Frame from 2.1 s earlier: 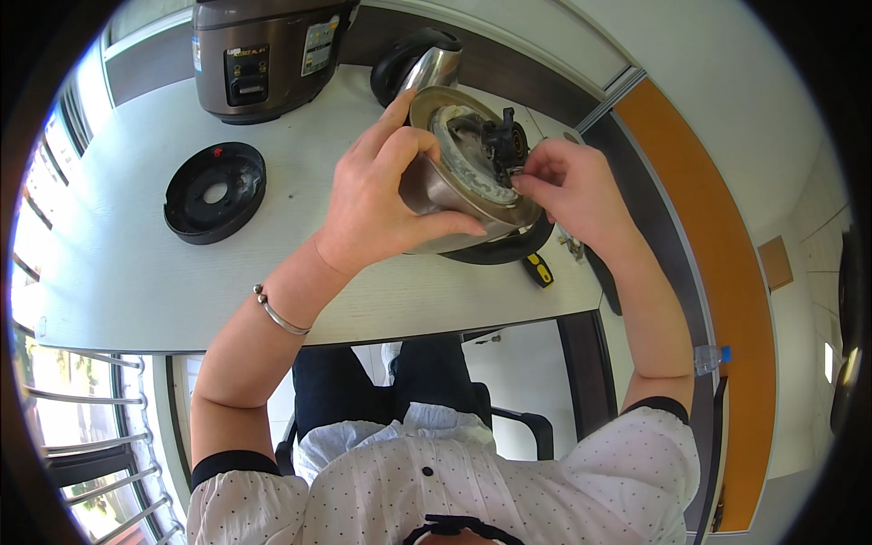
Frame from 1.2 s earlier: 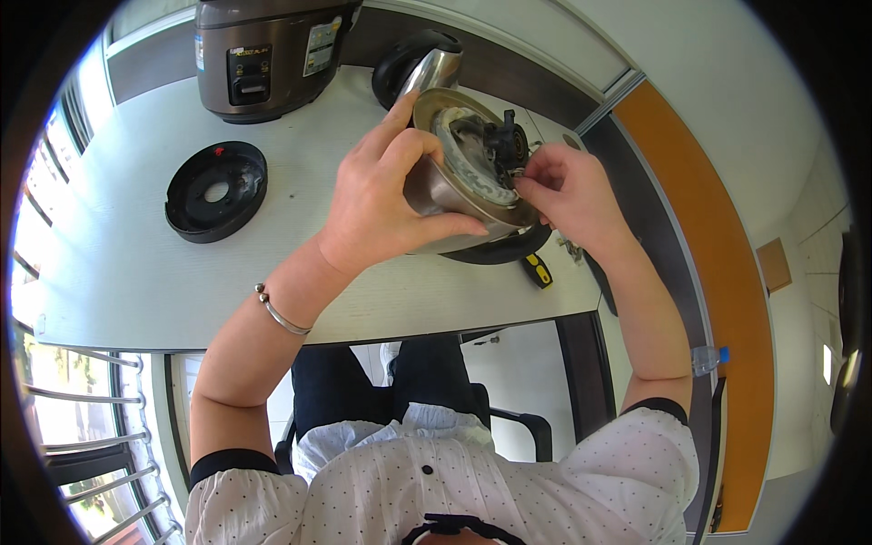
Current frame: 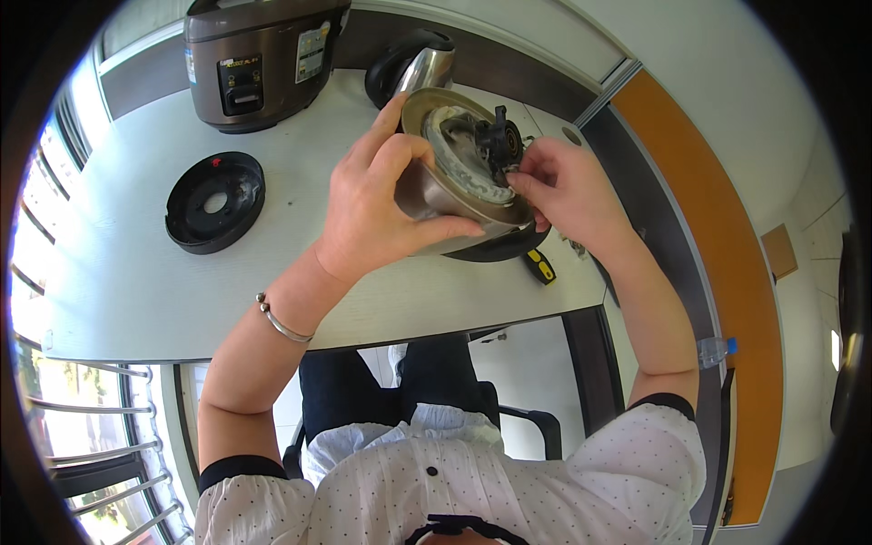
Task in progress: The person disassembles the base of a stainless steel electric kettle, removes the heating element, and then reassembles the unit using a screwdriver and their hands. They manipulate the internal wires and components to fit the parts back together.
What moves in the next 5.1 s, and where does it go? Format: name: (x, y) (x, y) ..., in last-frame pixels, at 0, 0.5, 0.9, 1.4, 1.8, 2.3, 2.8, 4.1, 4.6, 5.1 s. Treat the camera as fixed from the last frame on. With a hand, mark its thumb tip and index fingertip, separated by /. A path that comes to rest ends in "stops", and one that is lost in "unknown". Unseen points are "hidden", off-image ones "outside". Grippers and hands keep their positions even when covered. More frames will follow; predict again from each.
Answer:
right hand: (508, 178)/(523, 182) (511, 180)/(523, 182) (511, 179)/(523, 182) (512, 180)/(524, 183) (513, 182)/(525, 185) (514, 182)/(526, 183) (514, 181)/(527, 186) (516, 180)/(527, 184) (511, 163)/(542, 138) (483, 150)/(519, 124)

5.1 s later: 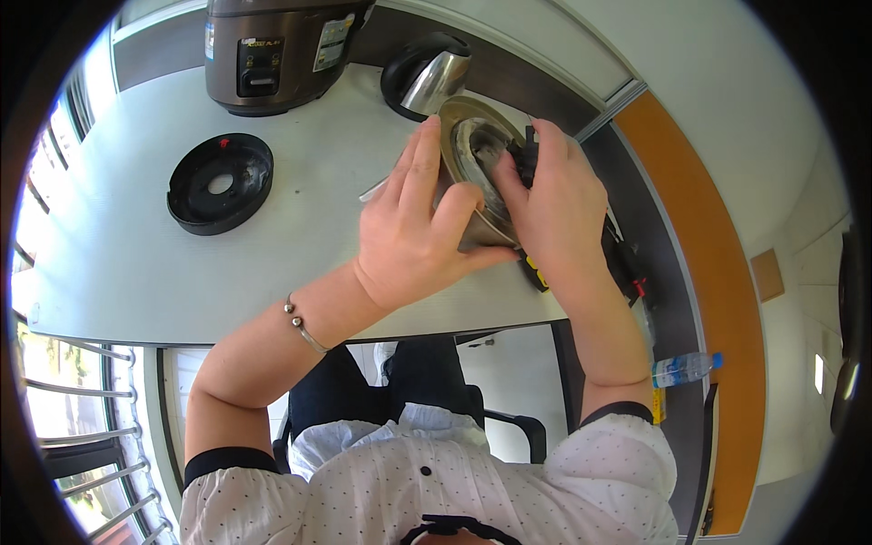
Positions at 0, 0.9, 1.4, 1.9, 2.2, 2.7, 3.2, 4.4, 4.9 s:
stainless steel kettle body with exposed base: (480, 183) (478, 191) (473, 194) (476, 188) (479, 185) (488, 190) (488, 197) (524, 237) (531, 243)
left hand: (505, 247)/(463, 193) (492, 255)/(469, 177) (501, 263)/(476, 193) (500, 252)/(484, 187) (500, 251)/(495, 180) (493, 263)/(505, 173) (470, 269)/(468, 143) (490, 301)/(532, 225) (492, 305)/(539, 233)
right hand: (500, 157)/(536, 135) (512, 163)/(530, 128) (526, 166)/(538, 131) (514, 175)/(540, 125) (522, 180)/(540, 145) (531, 192)/(553, 161) (521, 207)/(549, 170) (543, 235)/(559, 213) (552, 237)/(561, 215)

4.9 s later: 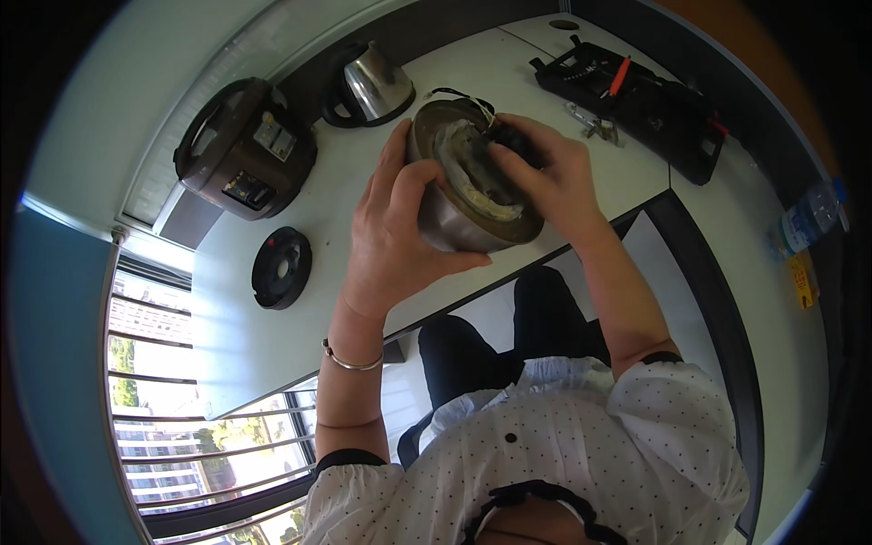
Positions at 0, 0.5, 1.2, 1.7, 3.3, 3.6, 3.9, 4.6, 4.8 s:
stainless steel kettle body with exposed base: (467, 177) (479, 168) (498, 177) (496, 188) (494, 183) stops
left hand: (476, 255)/(441, 173) (484, 236)/(462, 150) (504, 246)/(496, 158) (499, 255)/(499, 170) (498, 245)/(507, 148) (501, 251)/(515, 159) (506, 256)/(520, 163) (497, 237)/(502, 139) (499, 236)/(501, 138)
right hand: (493, 152)/(498, 120) (508, 143)/(503, 118) (531, 150)/(528, 135) (531, 152)/(519, 147) (535, 182)/(530, 162) (537, 185)/(532, 171) (535, 192)/(530, 170) (545, 209)/(545, 183) (546, 217)/(537, 180)

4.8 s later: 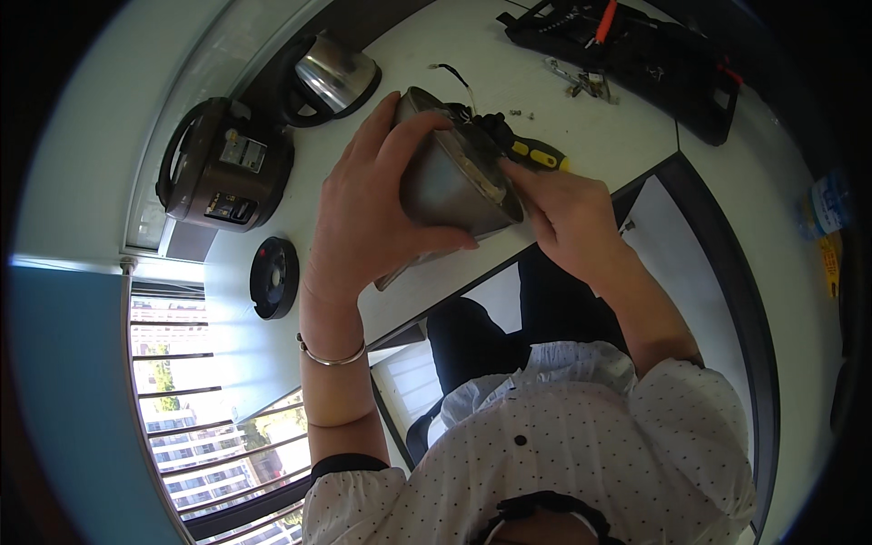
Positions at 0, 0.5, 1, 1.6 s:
right hand: (525, 201)/(505, 161) (526, 217)/(498, 153) (525, 201)/(496, 177) (497, 161)/(519, 135)

